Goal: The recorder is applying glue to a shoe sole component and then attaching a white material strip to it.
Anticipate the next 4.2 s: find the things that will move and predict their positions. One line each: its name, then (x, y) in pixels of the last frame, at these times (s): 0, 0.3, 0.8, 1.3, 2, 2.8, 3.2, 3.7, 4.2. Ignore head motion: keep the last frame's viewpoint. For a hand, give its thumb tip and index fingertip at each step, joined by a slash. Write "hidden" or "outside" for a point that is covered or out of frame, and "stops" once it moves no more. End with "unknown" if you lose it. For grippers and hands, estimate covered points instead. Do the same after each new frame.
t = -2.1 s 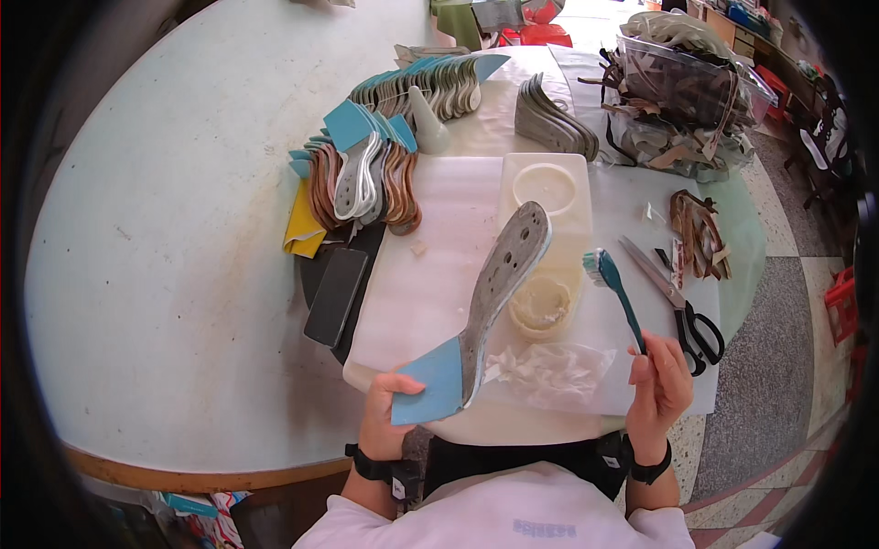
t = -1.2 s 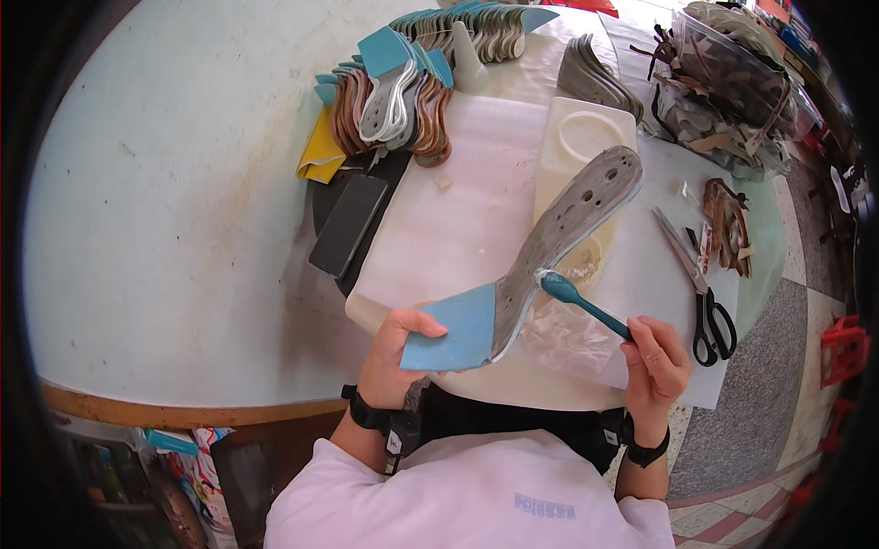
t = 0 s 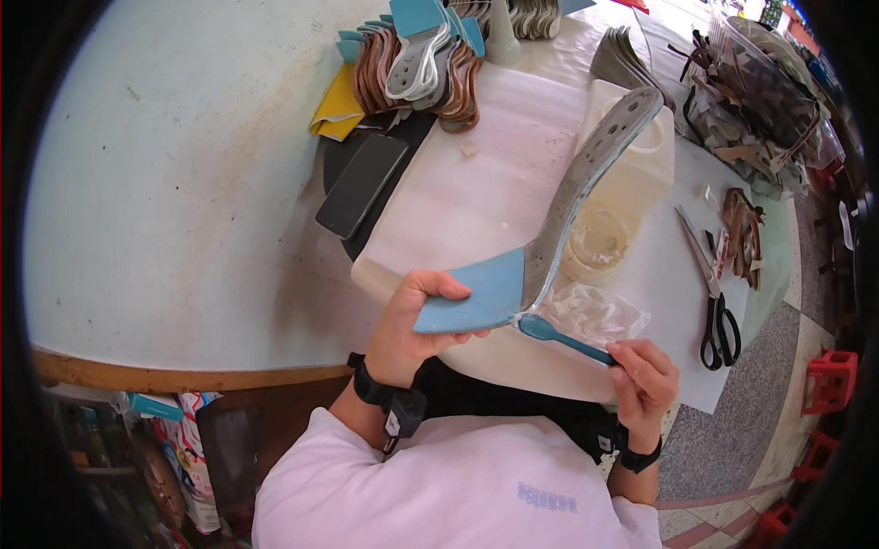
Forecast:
gray insole with blue toe: (547, 244) (557, 254) (569, 266) (563, 271) (489, 197) (511, 218) (456, 218) (455, 232) (446, 234)
teal and white toothbrush: (588, 350) (625, 344) (623, 334) (752, 297) (638, 281) (642, 285) (649, 290) stops
left hand: (452, 286)/(477, 290) (455, 294)/(486, 297) (458, 308)/(485, 313) (455, 318)/(481, 313) (445, 278)/(442, 261) (448, 293)/(446, 288) (433, 306)/(417, 281) (434, 318)/(427, 287) (438, 291)/(420, 263)
right hand: (611, 366)/(613, 346) (631, 363)/(639, 339) (636, 352)/(643, 329) (721, 337)/(732, 313) (645, 326)/(654, 302) (667, 327)/(676, 316) (662, 334)/(670, 322) (845, 235)/(843, 224) (808, 81)/(803, 88)

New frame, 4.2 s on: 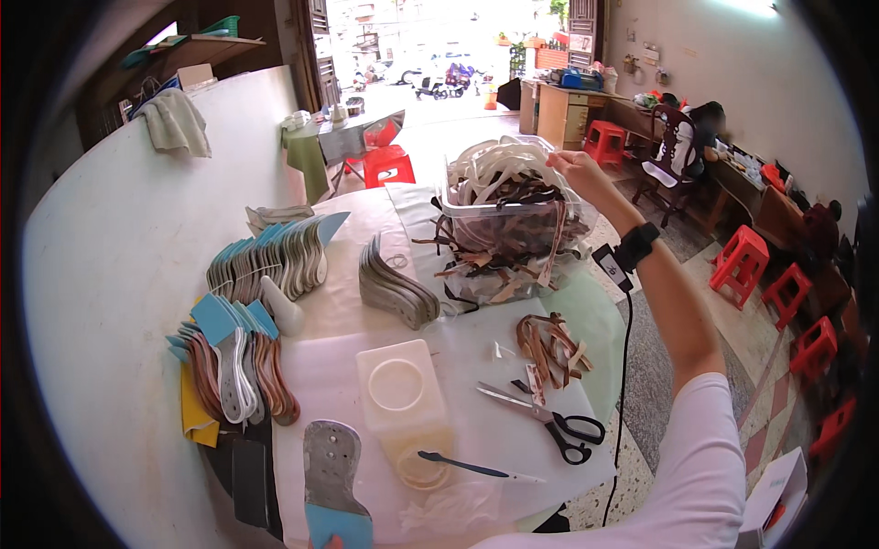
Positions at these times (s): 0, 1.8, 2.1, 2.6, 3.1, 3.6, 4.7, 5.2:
gray insole with blue toe: (331, 491) (278, 474) (309, 472) (432, 445) (423, 451) (426, 448) (473, 474) (470, 475)
white material strip: (544, 161) (612, 474) outside (528, 534) outside outside (510, 520) (508, 517)
left hand: (352, 532)/(327, 518) (326, 545)/(334, 525) (362, 542)/(375, 523) (416, 518)/(437, 489) (417, 522)/(441, 492) (417, 521)/(449, 499) (426, 527)/(444, 503) (426, 530)/(450, 506)
right hand: (550, 158)/(549, 166) (630, 508)/(632, 505) outside (512, 517)/(508, 520) (489, 526)/(489, 529) (482, 524)/(484, 525) (509, 519)/(494, 517) (502, 516)/(496, 510)

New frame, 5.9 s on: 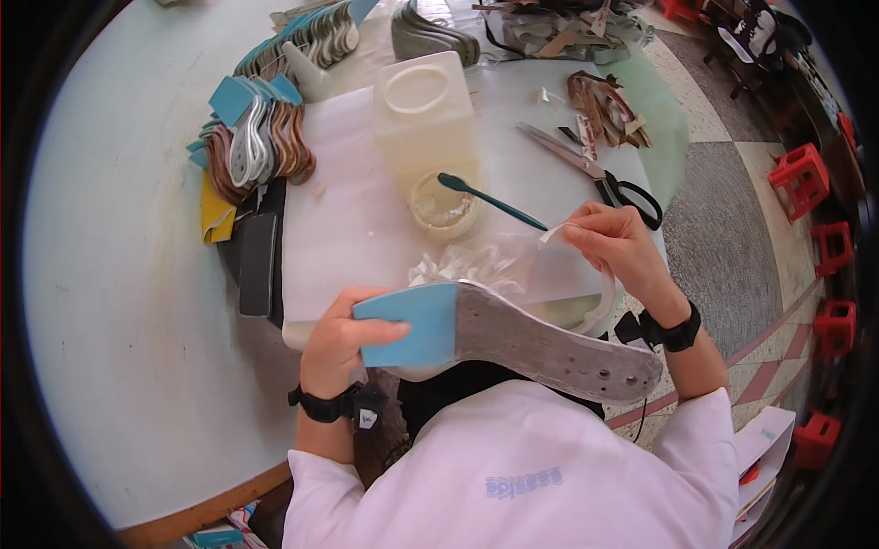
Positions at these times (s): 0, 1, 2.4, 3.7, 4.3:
gray insole with blue toe: (505, 332) (550, 310) (548, 312) (548, 316) (559, 324)
white material strip: (604, 274) (533, 245) (542, 269) (548, 284) (552, 296)
left hand: (400, 322)/(400, 299) (464, 307)/(473, 284) (458, 309)/(466, 304) (485, 338)/(499, 309) (514, 349)/(512, 324)
right hand: (569, 236)/(563, 244) (542, 252)/(533, 248) (564, 263)/(528, 271) (555, 295)/(561, 290) (566, 303)/(578, 292)

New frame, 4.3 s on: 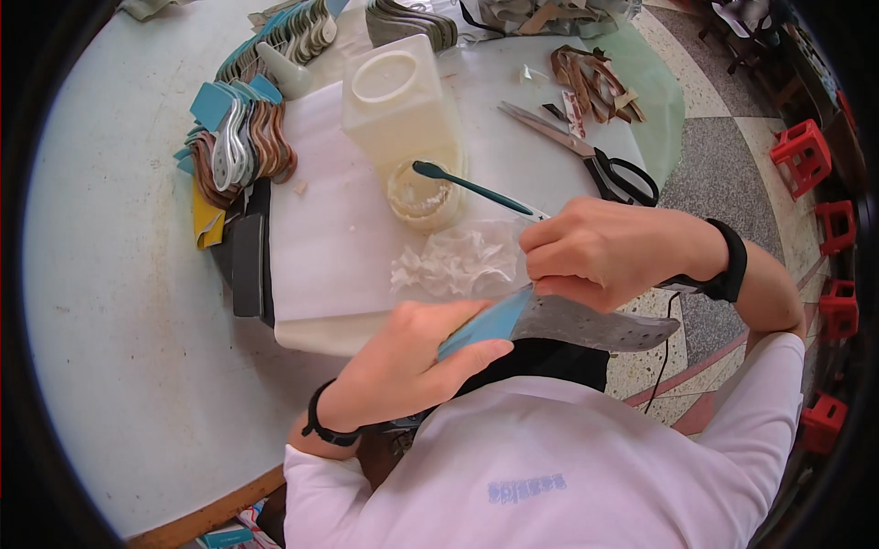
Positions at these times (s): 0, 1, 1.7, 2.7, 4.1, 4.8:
gray insole with blue toe: (545, 316) (533, 300) (522, 314) (522, 323) (509, 321) (509, 317)
white material strip: (538, 285) (552, 278) (570, 264) (530, 290) (538, 297) (549, 297)
left hand: (496, 345)/(495, 317) (472, 311)/(510, 275) (459, 314)/(491, 279) (455, 315)/(485, 280) (439, 317)/(464, 281) (442, 310)/(468, 274)
right hand: (553, 293)/(566, 281) (558, 278)/(557, 261) (588, 270)/(552, 262) (564, 288)/(557, 288) (614, 283)/(568, 295) (623, 290)/(574, 297)

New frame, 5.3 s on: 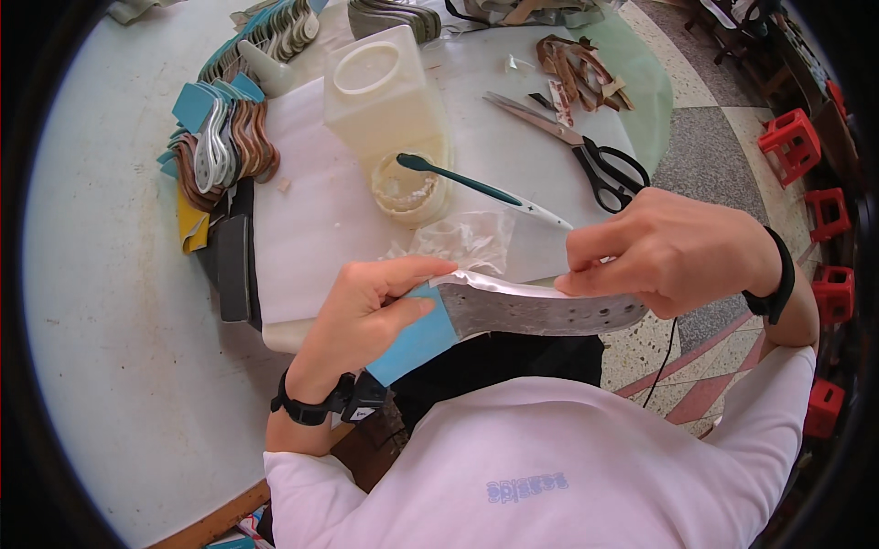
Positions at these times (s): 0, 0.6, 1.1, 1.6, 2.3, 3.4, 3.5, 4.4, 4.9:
gray insole with blue toe: (492, 312) (482, 312) (466, 314) (462, 317) (456, 325) (455, 316) (455, 316) (448, 301) (412, 328)
white material strip: (549, 291) (558, 293) (558, 292) (560, 287) (559, 292) (552, 286) (552, 286) (564, 275) (524, 284)
left hand: (421, 309)/(445, 271) (406, 313)/(431, 273) (388, 315)/(410, 275) (376, 320)/(395, 277) (369, 326)/(391, 286) (365, 320)/(384, 276) (365, 320)/(383, 276) (354, 321)/(359, 278) (327, 345)/(326, 318)
right hand: (629, 285)/(587, 286) (639, 276)/(584, 284) (640, 273)/(585, 284) (631, 268)/(585, 282) (632, 270)/(585, 284) (627, 270)/(581, 281) (627, 270)/(581, 281) (613, 267)/(584, 260) (574, 275)/(560, 268)

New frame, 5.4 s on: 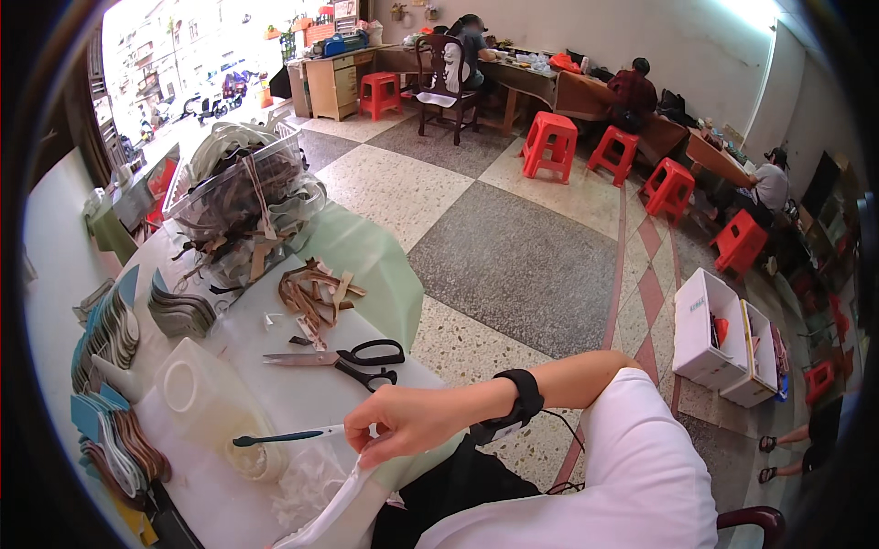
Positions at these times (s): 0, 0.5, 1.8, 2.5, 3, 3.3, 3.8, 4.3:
gray insole with blue toe: (313, 531) (344, 519) (340, 521) (326, 495) (296, 483) (287, 472) (288, 470) (284, 465)
white material strip: (354, 480) (372, 464) (362, 443) (316, 418) (253, 392) (238, 380) (230, 369) (222, 360)
left hand: outside outside outside outside/(276, 532) (302, 540)/(275, 517) (298, 533)/(271, 511) (300, 528)/(271, 504) (299, 523)/(269, 498)
right hand: (368, 467)/(369, 452) (388, 455)/(390, 443) (359, 425)/(368, 430) (329, 428)/(330, 442) (303, 415)/(299, 433) (299, 436)/(299, 450) (298, 457)/(300, 460) (297, 463)/(298, 459)

